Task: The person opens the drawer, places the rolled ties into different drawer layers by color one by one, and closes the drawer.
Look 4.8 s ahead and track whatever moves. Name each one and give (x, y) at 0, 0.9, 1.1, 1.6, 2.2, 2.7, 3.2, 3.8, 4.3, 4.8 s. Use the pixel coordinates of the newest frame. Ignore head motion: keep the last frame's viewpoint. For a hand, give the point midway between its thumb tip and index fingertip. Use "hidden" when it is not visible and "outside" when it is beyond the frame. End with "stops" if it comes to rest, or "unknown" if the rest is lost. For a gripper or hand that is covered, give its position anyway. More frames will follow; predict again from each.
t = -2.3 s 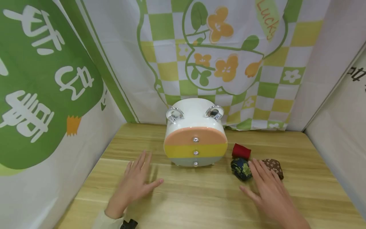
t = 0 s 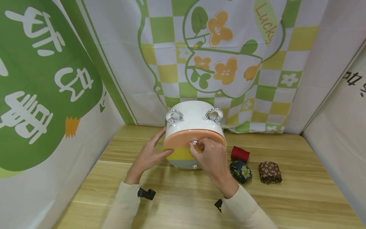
orange drawer with silver knob: (194, 139) (195, 145) (195, 147) (196, 151) (196, 153) stops
right hand: (190, 146) (190, 155) (191, 157) (192, 162) (193, 165) (194, 170) (217, 172) (237, 158) (238, 152) (236, 153)

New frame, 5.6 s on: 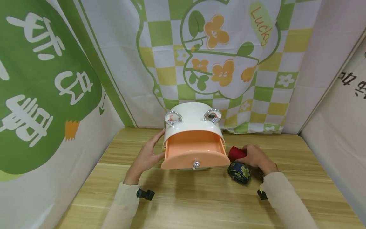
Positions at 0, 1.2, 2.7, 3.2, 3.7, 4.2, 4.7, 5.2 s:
rolled red tie: (237, 154) (243, 148) (219, 137) (210, 139) (202, 141) (194, 144) stops
right hand: (232, 156) (236, 149) (213, 139) (204, 142) (197, 144) (192, 147) stops

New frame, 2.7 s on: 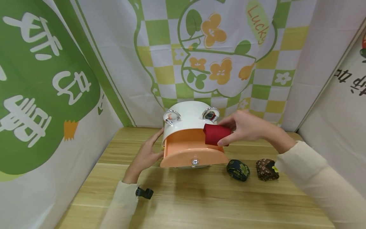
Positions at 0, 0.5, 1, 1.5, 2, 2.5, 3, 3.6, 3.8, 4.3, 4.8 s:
rolled red tie: (217, 135) (208, 137) (200, 139) (193, 142) stops
right hand: (211, 137) (202, 140) (196, 142) (190, 145) (188, 147) (189, 145) (196, 138) (200, 152) (199, 160) (194, 168) (191, 169)

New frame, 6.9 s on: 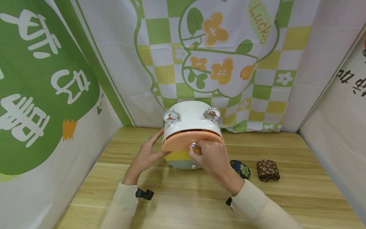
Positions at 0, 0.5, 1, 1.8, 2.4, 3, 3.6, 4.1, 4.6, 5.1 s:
yellow drawer with silver knob: (182, 155) (182, 155) (182, 155) (182, 155) (190, 154) (191, 153) (193, 155) (193, 158) (193, 160) (194, 162)
right hand: (191, 151) (191, 147) (190, 147) (192, 157) (190, 158) (190, 158) (190, 162) (190, 167) (190, 171) (191, 176)

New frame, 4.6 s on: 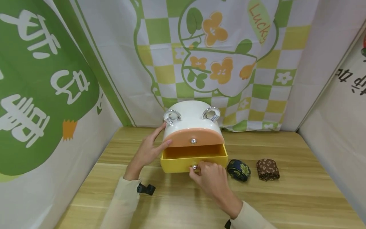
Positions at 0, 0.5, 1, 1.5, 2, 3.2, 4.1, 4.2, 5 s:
right hand: (191, 170) (191, 176) (191, 180) (191, 181) (198, 184) (255, 173) (263, 175) (262, 175) (260, 174)

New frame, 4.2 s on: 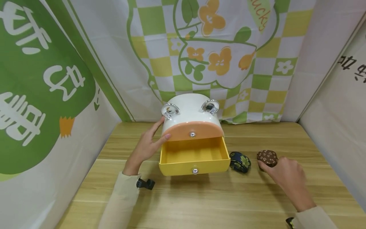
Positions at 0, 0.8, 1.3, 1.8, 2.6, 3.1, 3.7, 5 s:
rolled brown floral tie: (267, 160) (266, 158) (266, 156) (267, 154) (262, 147) (246, 141) (222, 143) (198, 149)
right hand: (262, 167) (260, 166) (260, 166) (262, 163) (257, 152) (239, 146) (217, 148) (194, 152)

